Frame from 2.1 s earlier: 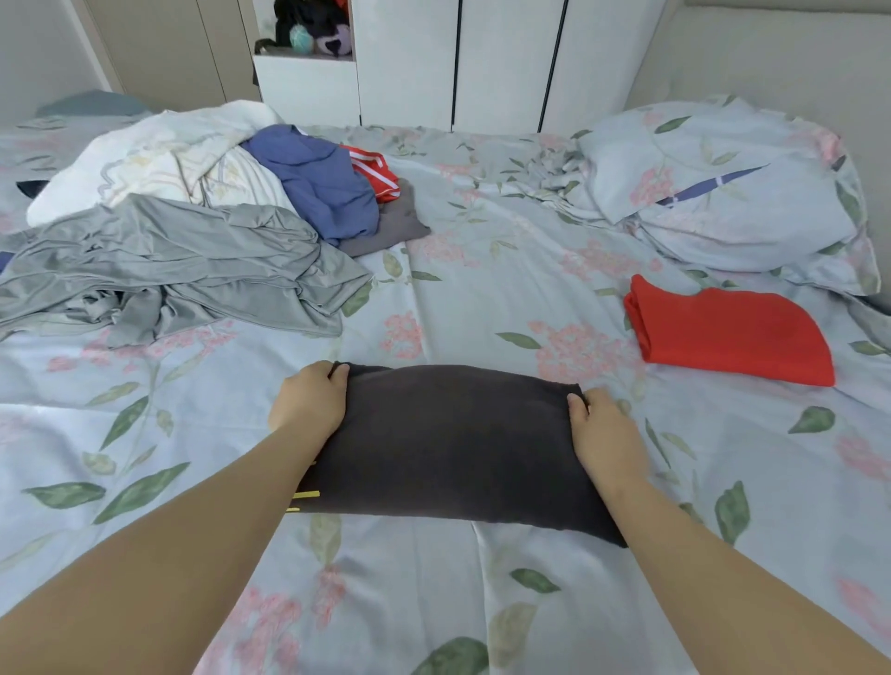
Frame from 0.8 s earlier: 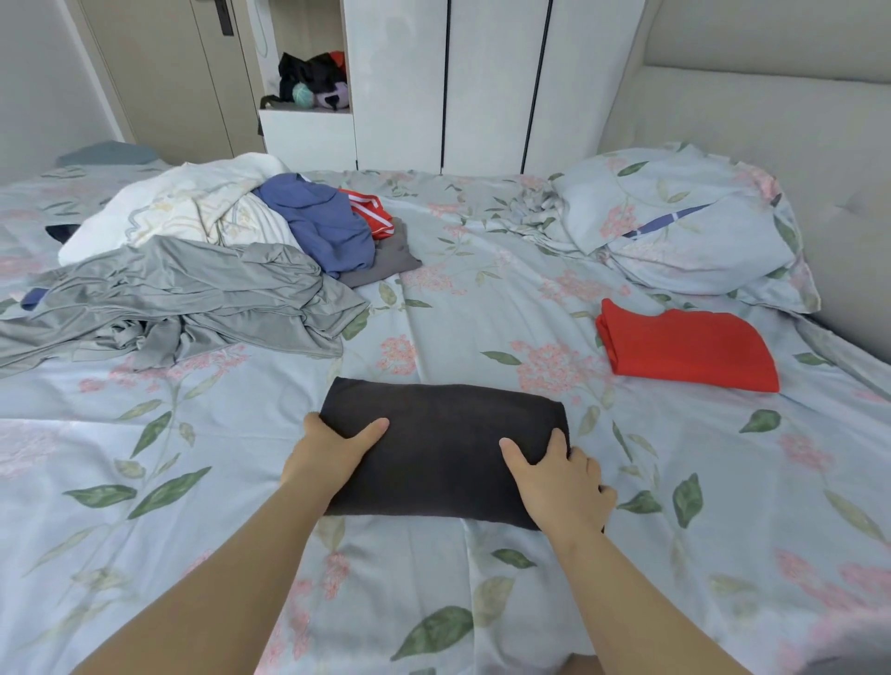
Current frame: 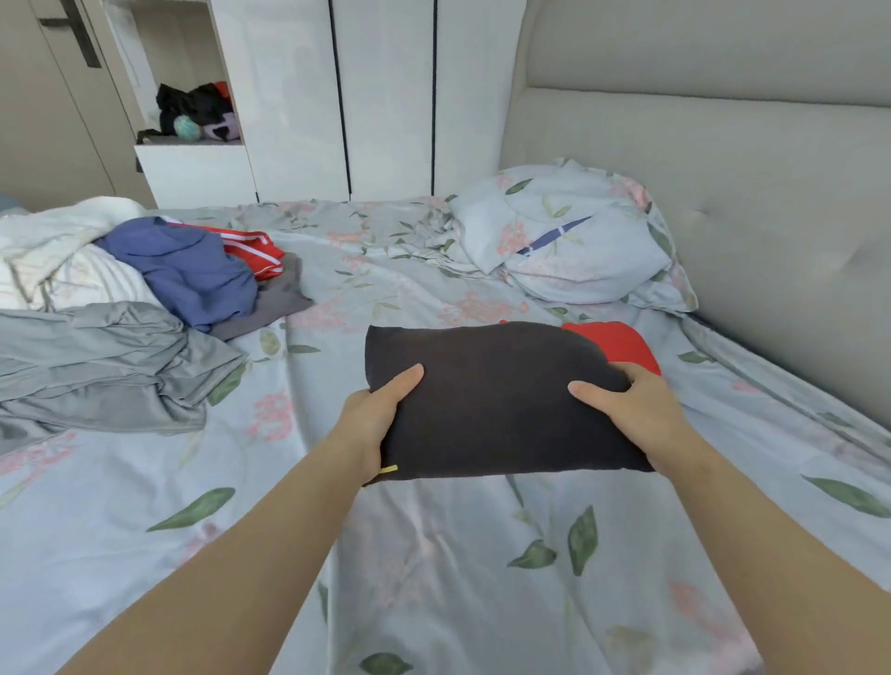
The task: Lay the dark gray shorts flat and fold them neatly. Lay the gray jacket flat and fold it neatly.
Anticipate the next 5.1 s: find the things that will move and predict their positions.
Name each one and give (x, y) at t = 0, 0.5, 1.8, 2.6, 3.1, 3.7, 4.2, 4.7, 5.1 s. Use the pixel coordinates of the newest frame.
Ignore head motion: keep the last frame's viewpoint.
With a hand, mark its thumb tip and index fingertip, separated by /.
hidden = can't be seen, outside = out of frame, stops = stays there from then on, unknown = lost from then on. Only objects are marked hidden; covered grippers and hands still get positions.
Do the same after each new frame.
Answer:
dark gray folded shorts: (504, 401) (586, 453) (619, 421) stops
light gray zip jacket: (91, 369) (91, 369) (91, 369) (4, 387) (8, 411) (30, 438) (91, 463) (103, 509) (129, 514)
left hand: (431, 366)/(419, 389) (523, 401)/(481, 398) (182, 498)/(195, 437) (157, 418)/(155, 435) (180, 528)/(188, 559) (99, 558)/(121, 512) (179, 527)/(191, 526) (200, 568)/(188, 570) (187, 618)/(203, 638)
right hand: (568, 382)/(588, 367) (677, 415)/(695, 402) (271, 465)/(278, 433) (251, 434)/(256, 419) (273, 506)/(272, 455) (325, 512)/(346, 546) (393, 528)/(400, 505) (376, 536)/(372, 561) (325, 549)/(337, 552)

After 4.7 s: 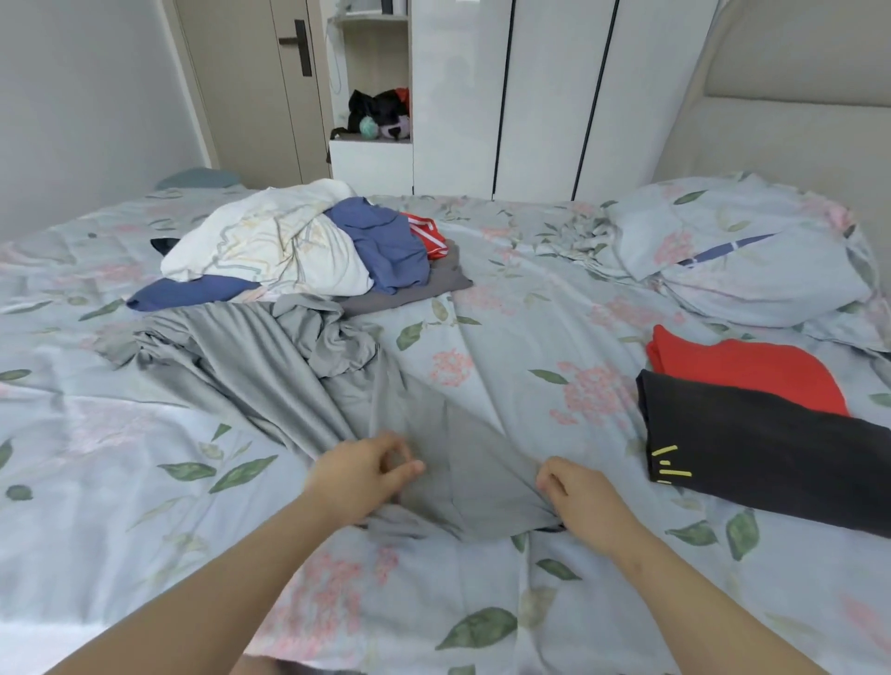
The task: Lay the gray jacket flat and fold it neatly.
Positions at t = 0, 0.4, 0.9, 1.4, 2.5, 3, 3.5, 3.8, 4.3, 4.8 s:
light gray zip jacket: (341, 404) (352, 416) (364, 446) (366, 439) (475, 356) (502, 421) (470, 423) (436, 441) (443, 460) (421, 471)
left hand: (421, 456)/(408, 457) (401, 492)/(411, 510) (368, 426)/(358, 405) (346, 369)/(300, 363) (490, 149)/(480, 136) (408, 293)/(396, 289) (529, 319)/(540, 298) (450, 225)/(469, 238) (454, 395)/(452, 377) (460, 460)/(415, 412)
right hand: (542, 476)/(542, 492) (509, 470)/(510, 479) (484, 499)/(480, 506) (477, 493)/(478, 494) (702, 201)/(695, 188) (673, 247)/(652, 246) (582, 177)/(561, 166) (481, 327)/(479, 347) (506, 374)/(494, 329) (503, 472)/(493, 463)

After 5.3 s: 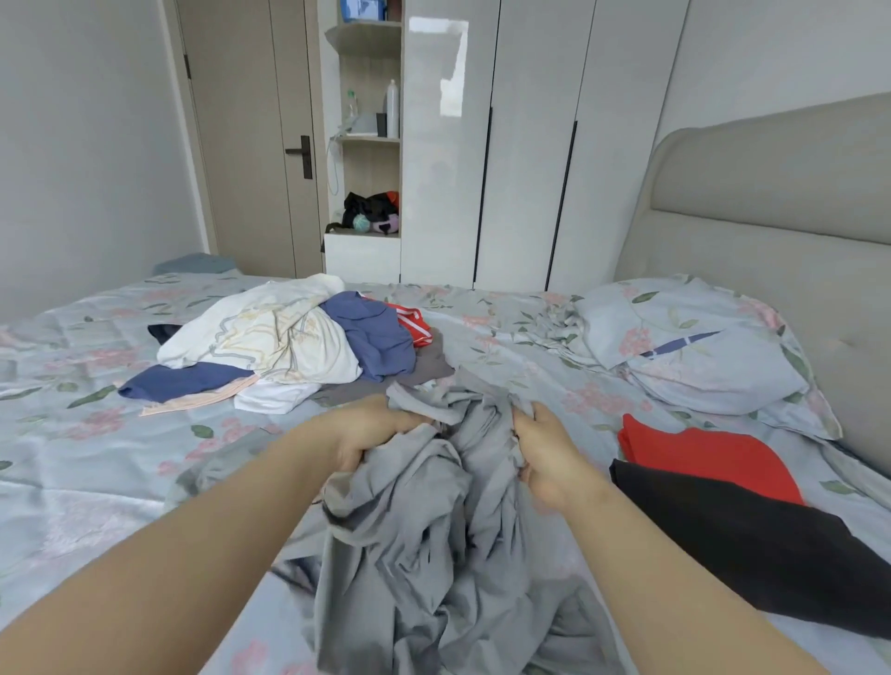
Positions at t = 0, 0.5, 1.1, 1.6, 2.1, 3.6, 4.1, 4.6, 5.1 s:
light gray zip jacket: (439, 522) (552, 247) (510, 429) (504, 480) (490, 386) (451, 468) (463, 468) (474, 472) (476, 483)
left hand: (439, 426)/(434, 424) (554, 61)/(561, 65) (477, 285)/(490, 284) (440, 368)/(449, 338) (457, 278)/(431, 230) (335, 433)/(312, 438) (341, 465)/(344, 447) (449, 496)/(444, 491) (431, 507)/(445, 472)
right hand: (498, 404)/(491, 408) outside (631, 251)/(620, 257) (584, 348)/(563, 361) (521, 247)/(540, 231) (474, 473)/(475, 481) (566, 370)/(577, 360) (516, 488)/(521, 480) (493, 524)/(503, 517)

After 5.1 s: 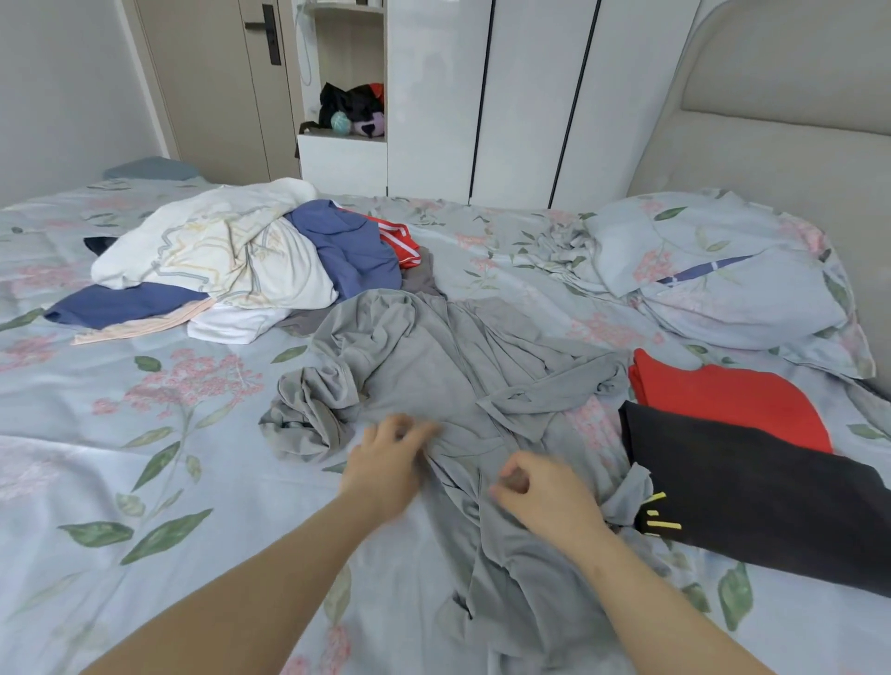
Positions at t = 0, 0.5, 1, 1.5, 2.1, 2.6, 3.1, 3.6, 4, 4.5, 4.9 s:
light gray zip jacket: (466, 431) (446, 435) (445, 450) (434, 436) (442, 435) (446, 499) (444, 507) (447, 497) (439, 512) (434, 509) (432, 517)
left hand: (413, 457)/(431, 417) (306, 431)/(324, 428) (380, 525)/(375, 520) (397, 581)/(370, 468) (341, 516)/(314, 552) (316, 530)/(287, 569) (283, 559)/(274, 570) (349, 598)/(301, 559) outside/(320, 649) (279, 674)/outside (197, 622)/(180, 656)
right hand: (486, 480)/(497, 470) (434, 505)/(440, 510) (524, 577)/(526, 517) (495, 496)/(516, 439) (595, 544)/(558, 554) (557, 555)/(556, 535) (537, 561)/(557, 568) (484, 580)/(496, 576) (492, 615)/(493, 615) (498, 615)/(500, 621) (484, 616)/(495, 644)

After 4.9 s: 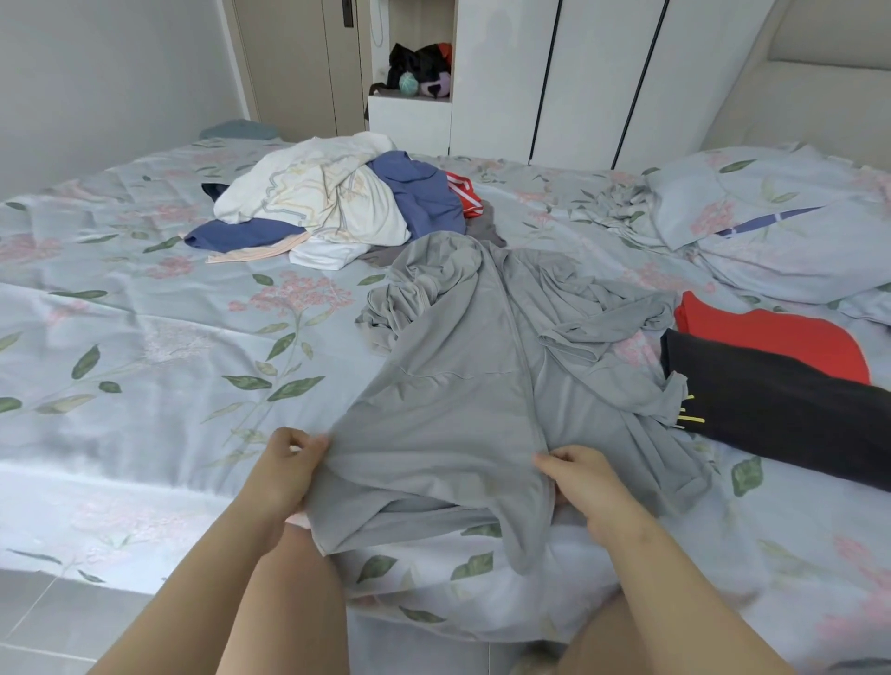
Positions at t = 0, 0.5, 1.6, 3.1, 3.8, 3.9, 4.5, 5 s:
light gray zip jacket: (494, 383) (491, 387) (490, 353) (456, 325) (460, 320) (461, 321) (468, 312) (468, 322)
left hand: (327, 432)/(317, 450) (384, 489)/(360, 431) (390, 306)/(382, 305) (420, 245)/(414, 232) (453, 255)/(443, 281) (449, 260)/(442, 275) (444, 239)/(437, 232) (435, 262)/(444, 267)
right hand: (530, 461)/(538, 476) (550, 469)/(562, 463) (464, 335)/(472, 318) (488, 253)/(492, 247) (500, 284)/(501, 291) (492, 286)/(504, 300) (522, 236)/(514, 231) (498, 275)/(491, 279)

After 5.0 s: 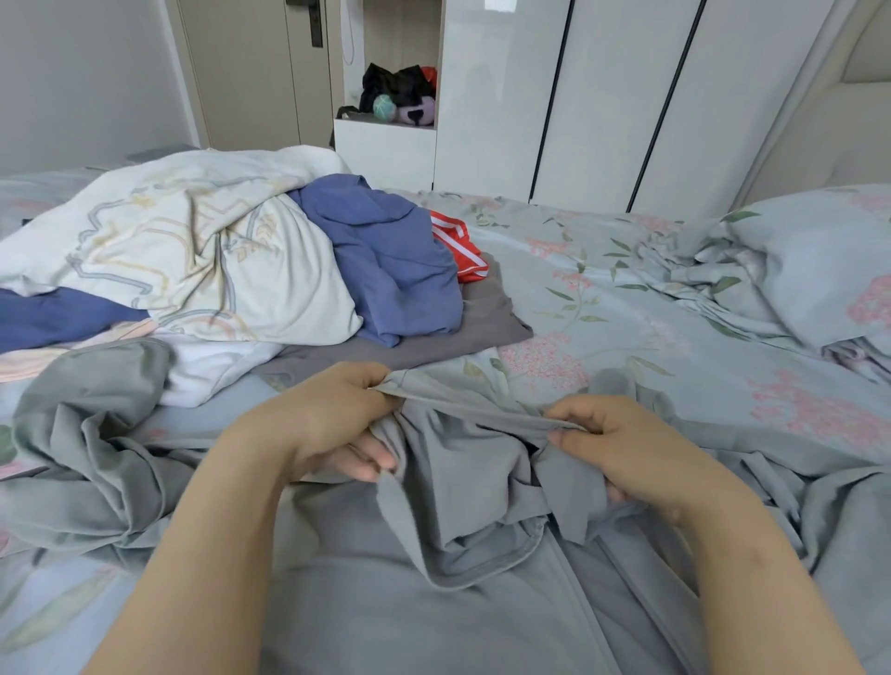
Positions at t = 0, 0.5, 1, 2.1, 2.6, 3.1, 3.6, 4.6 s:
light gray zip jacket: (480, 564) (482, 500) (494, 532) outside hidden outside outside outside
left hand: (403, 401)/(422, 412) (453, 315)/(430, 272) (490, 447)/(468, 407) unknown
right hand: (543, 432)/(528, 443) (560, 340)/(574, 298) (544, 469)/(570, 461) outside unknown

